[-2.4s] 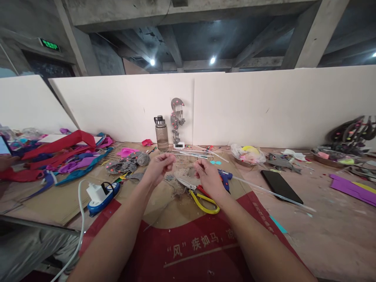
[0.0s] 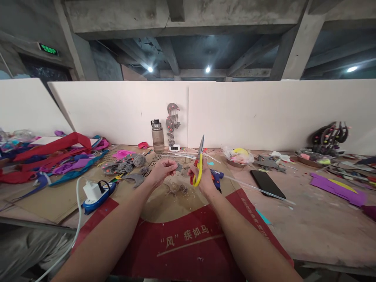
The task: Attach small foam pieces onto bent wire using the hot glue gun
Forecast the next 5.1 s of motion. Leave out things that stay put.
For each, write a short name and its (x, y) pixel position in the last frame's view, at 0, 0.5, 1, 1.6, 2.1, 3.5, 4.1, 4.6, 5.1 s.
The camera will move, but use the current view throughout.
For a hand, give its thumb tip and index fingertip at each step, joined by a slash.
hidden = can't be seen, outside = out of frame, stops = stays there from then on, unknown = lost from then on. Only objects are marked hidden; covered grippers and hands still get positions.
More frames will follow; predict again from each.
scissors with yellow and red handles: (200, 159) (196, 161) (190, 165) (183, 170) stops
small gray foam piece: (179, 167) (181, 170) (183, 169) (169, 163) stops
left hand: (178, 166)/(176, 165) (181, 167)/(180, 167) (185, 171)/(184, 169) (174, 159)/(172, 161) (176, 162)/(174, 161) (174, 160)/(174, 160) (175, 160)/(174, 161) (172, 159)/(171, 159) (174, 164)/(174, 164)

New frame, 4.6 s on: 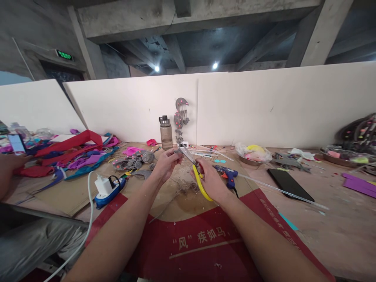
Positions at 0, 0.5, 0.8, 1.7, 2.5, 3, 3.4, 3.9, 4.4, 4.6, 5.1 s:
left hand: (183, 154)/(182, 155) (185, 160)/(185, 160) (187, 160)/(187, 158) (188, 157)/(188, 156) (187, 156)/(186, 155) (184, 156)/(183, 157) (186, 157)/(184, 158) (189, 158)/(188, 158) (187, 157)/(186, 158) stops

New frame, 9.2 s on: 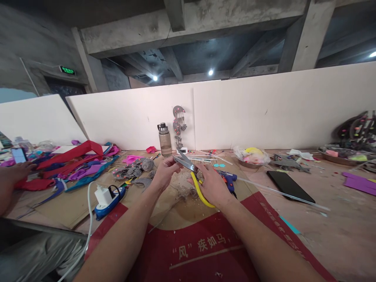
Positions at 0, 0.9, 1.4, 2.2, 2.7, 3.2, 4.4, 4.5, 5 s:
small gray foam piece: (177, 162) (179, 162) (177, 168) (181, 169) (180, 162) (180, 165) stops

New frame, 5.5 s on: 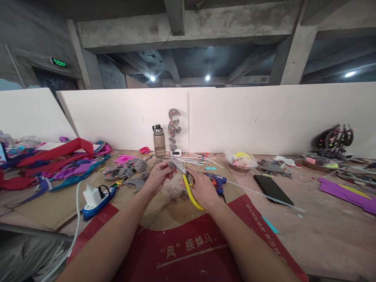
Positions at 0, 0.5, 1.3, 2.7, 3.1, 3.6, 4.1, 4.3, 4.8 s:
scissors with yellow and red handles: (186, 175) (198, 166) (198, 175) (205, 170) (197, 177) (198, 178) (205, 170) stops
small gray foam piece: (172, 165) (180, 160) (187, 171) (190, 175) (185, 172) (184, 172) (187, 170) (190, 177) (188, 172)
left hand: (176, 168)/(175, 169) (184, 163)/(181, 166) (189, 174)/(188, 178) (192, 180)/(190, 184) (190, 175)/(187, 177) (188, 172)/(186, 173) (188, 173)/(186, 175) (190, 179)/(191, 173) (190, 175)/(189, 167)
right hand: (182, 181)/(185, 172) (195, 172)/(197, 166) (195, 181)/(197, 172) (195, 177)/(198, 171) (201, 185)/(197, 173) (201, 183)/(199, 176) (197, 177)/(199, 171) stops

